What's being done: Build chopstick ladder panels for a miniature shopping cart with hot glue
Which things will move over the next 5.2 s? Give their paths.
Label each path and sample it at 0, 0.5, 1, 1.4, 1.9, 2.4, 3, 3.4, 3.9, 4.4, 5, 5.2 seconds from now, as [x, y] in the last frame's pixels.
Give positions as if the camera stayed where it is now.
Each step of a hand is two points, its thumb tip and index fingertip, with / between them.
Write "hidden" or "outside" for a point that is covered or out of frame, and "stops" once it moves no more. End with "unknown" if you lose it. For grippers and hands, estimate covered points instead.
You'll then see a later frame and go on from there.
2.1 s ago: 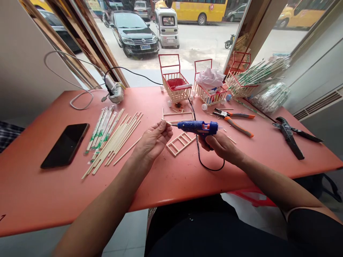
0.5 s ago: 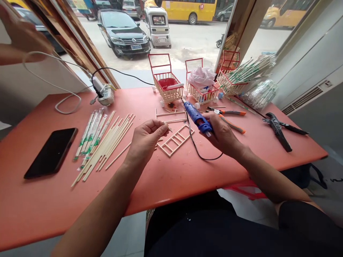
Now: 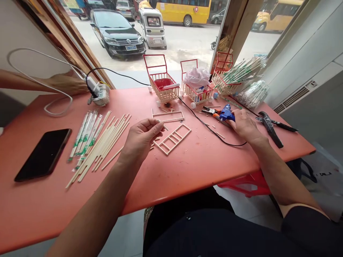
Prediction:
chopstick ladder panel: [174, 139] [174, 139] [174, 139] [174, 139] [174, 139] [174, 139] [174, 132] stops
short chopstick rung piece: [166, 128] [172, 134] [176, 133] [180, 125] [187, 120] [186, 121] [185, 123] [182, 124] [175, 133] stops
left hand: [169, 124]/[160, 126] [176, 130]/[168, 131] [184, 135]/[172, 136] [170, 130]/[165, 130] [154, 143]/[156, 143] [152, 146]/[155, 147] [162, 134]/[152, 121] [170, 135]/[164, 133] [170, 135]/[167, 140] [170, 134]/[164, 142] stops
right hand: [225, 120]/[229, 115] [210, 112]/[208, 113] [171, 139]/[178, 140] [177, 129]/[183, 129] [181, 123]/[188, 121] [181, 123]/[188, 124] [181, 126]/[187, 126] [181, 128]/[184, 129] [178, 135]/[180, 138] [178, 135]/[179, 138] [178, 133]/[178, 136] [176, 133]/[178, 137]

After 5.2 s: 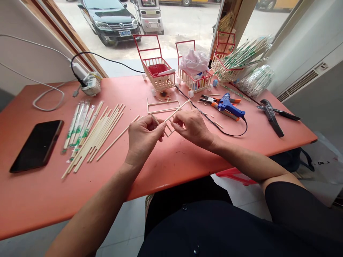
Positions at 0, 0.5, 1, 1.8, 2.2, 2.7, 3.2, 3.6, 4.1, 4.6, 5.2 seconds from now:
chopstick ladder panel: [171, 121] [170, 122] [167, 110] [169, 115] [169, 112] [167, 114] [167, 114] [167, 114] [168, 113] [169, 112] [169, 110]
short chopstick rung piece: [171, 121] [170, 121] [173, 105] [176, 111] [177, 109] [175, 111] [175, 111] [175, 111] [176, 111] [176, 109] [178, 108]
left hand: [167, 124]/[160, 132] [166, 124]/[159, 132] [157, 117]/[152, 120] [156, 119]/[150, 120] [167, 121]/[160, 123] [168, 121]/[162, 125] [167, 121]/[161, 124] [167, 121]/[160, 124] [167, 121]/[160, 123] [168, 118]/[160, 121] [160, 108]/[159, 114]
right hand: [173, 123]/[175, 126] [171, 122]/[176, 128] [175, 104]/[189, 115] [176, 110]/[179, 117] [178, 108]/[178, 117] [175, 110]/[177, 119] [175, 111]/[177, 120] [175, 110]/[177, 119] [176, 110]/[178, 119] [176, 109]/[178, 118] [176, 107]/[179, 114]

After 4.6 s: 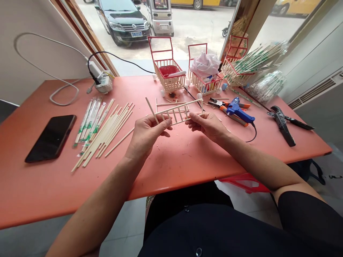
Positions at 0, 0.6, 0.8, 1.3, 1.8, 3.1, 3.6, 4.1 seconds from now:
chopstick ladder panel: [178, 114] [179, 113] [180, 110] [180, 105] [182, 104] [180, 110] stops
short chopstick rung piece: [186, 112] [187, 110] [189, 108] [190, 104] [191, 103] [189, 109] stops
left hand: [177, 120]/[169, 122] [171, 110]/[168, 115] [159, 103]/[164, 113] [138, 94]/[153, 107] [142, 98]/[150, 107] [178, 111]/[172, 117] [176, 112]/[171, 118] [177, 114]/[172, 118]
right hand: [186, 111]/[186, 120] [186, 109]/[188, 116] [187, 107]/[190, 115] [187, 103]/[190, 111] [187, 100]/[191, 109] [188, 107]/[187, 117] stops

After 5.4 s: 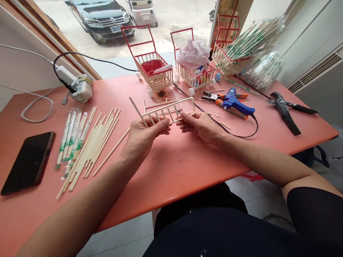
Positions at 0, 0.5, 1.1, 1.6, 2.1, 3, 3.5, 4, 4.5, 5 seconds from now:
blue hot glue gun: [232, 101] [232, 101] [232, 101] [232, 101] [232, 101] [232, 100] [232, 99] [253, 77] [193, 106] [191, 108]
chopstick ladder panel: [168, 114] [169, 114] [170, 115] [170, 114] [171, 114] [159, 110] [159, 108] [157, 108] stops
short chopstick rung piece: [176, 111] [176, 111] [178, 112] [177, 111] [178, 112] [168, 107] [166, 104] stops
left hand: [176, 121]/[165, 124] [175, 120]/[168, 122] [178, 121]/[170, 126] [177, 121]/[171, 125] [178, 121]/[171, 125] [169, 120]/[161, 120] [168, 120]/[161, 119] [166, 118]/[158, 118] stops
right hand: [179, 112]/[176, 122] [173, 119]/[173, 124] [171, 123]/[174, 128] [170, 124]/[173, 127] [172, 121]/[174, 127] [226, 100]/[231, 96] [234, 106]/[238, 100] [237, 91]/[243, 90] [188, 119]/[195, 123] [187, 121]/[195, 128]

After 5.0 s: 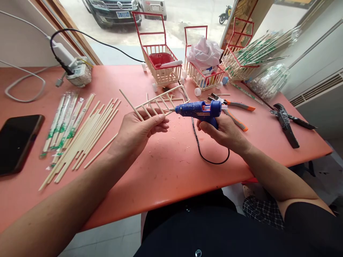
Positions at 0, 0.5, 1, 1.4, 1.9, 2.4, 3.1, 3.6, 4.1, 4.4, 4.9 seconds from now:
blue hot glue gun: [200, 110] [200, 111] [201, 111] [204, 110] [200, 113] [202, 112] [213, 104] stops
chopstick ladder panel: [161, 105] [159, 105] [159, 105] [159, 104] [159, 104] [160, 105] [168, 111] stops
short chopstick rung piece: [171, 101] [170, 101] [170, 100] [169, 100] [169, 100] [171, 101] [178, 107] stops
left hand: [170, 116]/[164, 116] [170, 115]/[163, 117] [170, 116]/[162, 116] [170, 115]/[162, 117] [170, 115]/[162, 116] [170, 116]/[162, 117] [176, 121]/[168, 121] stops
right hand: [195, 122]/[200, 130] [194, 124]/[203, 132] [195, 123]/[204, 131] [196, 122]/[203, 129] [194, 126]/[197, 128] [196, 125]/[203, 130] [206, 115]/[206, 124] [202, 117]/[205, 125] [199, 118]/[207, 125] stops

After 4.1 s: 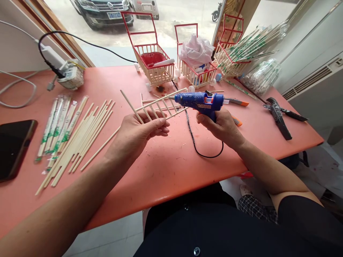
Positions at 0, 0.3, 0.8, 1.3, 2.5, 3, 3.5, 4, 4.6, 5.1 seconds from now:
blue hot glue gun: [201, 101] [202, 101] [203, 101] [201, 102] [206, 101] [201, 105] [207, 94] [234, 90] [228, 101] [231, 100]
chopstick ladder panel: [162, 109] [163, 108] [162, 108] [162, 108] [162, 108] [163, 109] [158, 102] [161, 99] [165, 105] [166, 104]
short chopstick rung piece: [172, 105] [173, 105] [173, 104] [173, 104] [173, 104] [174, 105] [169, 97] [171, 96] [175, 103] [175, 103]
right hand: [192, 115]/[201, 121] [193, 113]/[202, 122] [193, 113]/[203, 120] [193, 115]/[206, 121] [195, 113]/[212, 119] [193, 117]/[204, 119] [206, 107]/[209, 99] [225, 98]/[230, 95] [227, 108]/[230, 106] [231, 108]/[233, 102]

